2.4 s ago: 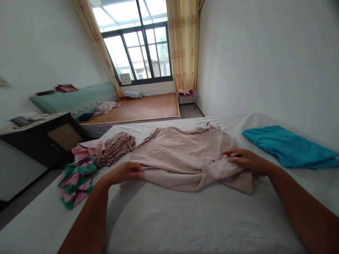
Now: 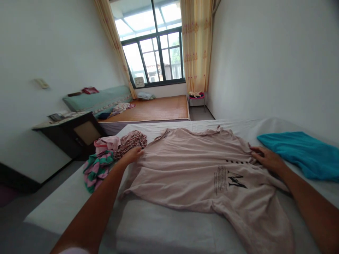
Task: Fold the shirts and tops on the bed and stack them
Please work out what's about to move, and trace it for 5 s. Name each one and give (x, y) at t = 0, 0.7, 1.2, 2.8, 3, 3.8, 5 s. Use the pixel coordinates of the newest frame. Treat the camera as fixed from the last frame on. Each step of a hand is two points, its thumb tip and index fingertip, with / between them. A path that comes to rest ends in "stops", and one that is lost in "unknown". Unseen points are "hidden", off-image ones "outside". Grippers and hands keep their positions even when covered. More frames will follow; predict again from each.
pale pink T-shirt with black print: (200, 173) (203, 171) (198, 171) (196, 168) (195, 167) (196, 153) (195, 158)
left hand: (145, 153)/(144, 155) (150, 154)/(149, 154) (143, 146)/(142, 146) (135, 188)/(139, 185) (130, 187)/(134, 184) (147, 149)/(146, 147) (141, 153)/(140, 150)
right hand: (251, 154)/(250, 150) (251, 155)/(250, 152) (252, 146)/(253, 145) (260, 203)/(252, 201) unknown

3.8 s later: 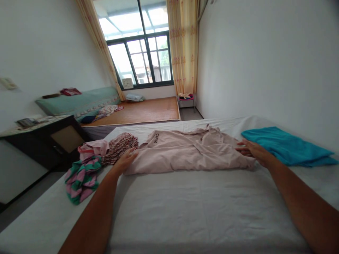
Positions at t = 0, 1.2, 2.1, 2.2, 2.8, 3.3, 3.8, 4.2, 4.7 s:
left hand: (139, 151)/(137, 149) (133, 156)/(131, 152) (148, 153)/(146, 152) (145, 151)/(144, 149) (138, 148)/(137, 150) (140, 151)/(140, 150) (159, 156)/(162, 154) (159, 150)/(159, 150) (142, 152)/(139, 148)
right hand: (241, 139)/(236, 145) (240, 149)/(241, 152) (228, 157)/(226, 156) (228, 157)/(226, 156) (229, 151)/(229, 152) (219, 145)/(218, 146) (215, 155)/(214, 155) (220, 148)/(219, 148) (237, 147)/(239, 150)

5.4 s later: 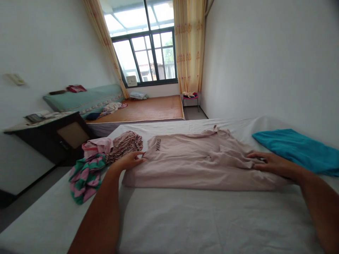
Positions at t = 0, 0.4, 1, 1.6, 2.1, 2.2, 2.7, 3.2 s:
left hand: (143, 159)/(144, 154) (148, 147)/(148, 141) (146, 135)/(148, 133) (170, 149)/(169, 144) (168, 149)/(166, 142) stops
right hand: (253, 165)/(246, 158) (248, 163)/(243, 160) (247, 162)/(242, 159) (239, 150)/(234, 148) (226, 132)/(229, 129) (220, 133)/(228, 126) (225, 128)/(225, 128) (193, 135)/(193, 135)

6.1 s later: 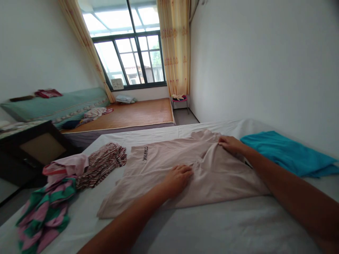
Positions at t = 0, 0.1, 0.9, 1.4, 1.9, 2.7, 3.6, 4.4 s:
pale pink T-shirt with black print: (185, 171) (185, 171) (185, 172) (184, 171) (184, 173) (186, 173) (188, 178) (189, 177)
left hand: (188, 179)/(195, 175) (189, 179)/(196, 176) (199, 177)/(203, 166) (208, 180)/(207, 169) (207, 182)/(206, 169) (126, 172)/(128, 169) (132, 183)/(134, 176) (125, 181)/(123, 183)
right hand: (219, 145)/(219, 146) (223, 142)/(221, 143) (214, 145)/(214, 145) (223, 157)/(222, 152) (214, 158)/(214, 156) (215, 155)/(213, 153) stops

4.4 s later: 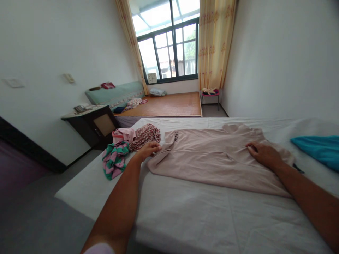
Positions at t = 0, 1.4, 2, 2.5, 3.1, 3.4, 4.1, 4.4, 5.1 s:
left hand: (163, 148)/(160, 150) (183, 159)/(186, 152) (173, 150)/(174, 144) stops
right hand: (249, 148)/(247, 147) (249, 148)/(247, 147) (220, 160)/(213, 158) (213, 173)/(206, 159) (311, 170)/(321, 181) unknown

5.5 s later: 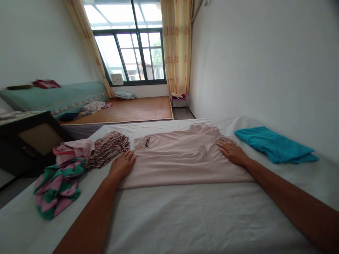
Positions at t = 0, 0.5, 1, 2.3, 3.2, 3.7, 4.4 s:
left hand: (135, 157)/(134, 152) (134, 158)/(133, 152) (133, 158)/(133, 152) (135, 130)/(137, 129) (133, 158)/(137, 157) (132, 158)/(135, 161) (145, 152)/(144, 147)
right hand: (219, 149)/(216, 143) (220, 149)/(216, 144) (207, 151)/(202, 146) (207, 117)/(208, 116) (206, 161)/(201, 156) (210, 158)/(206, 159) (227, 135)/(229, 138)

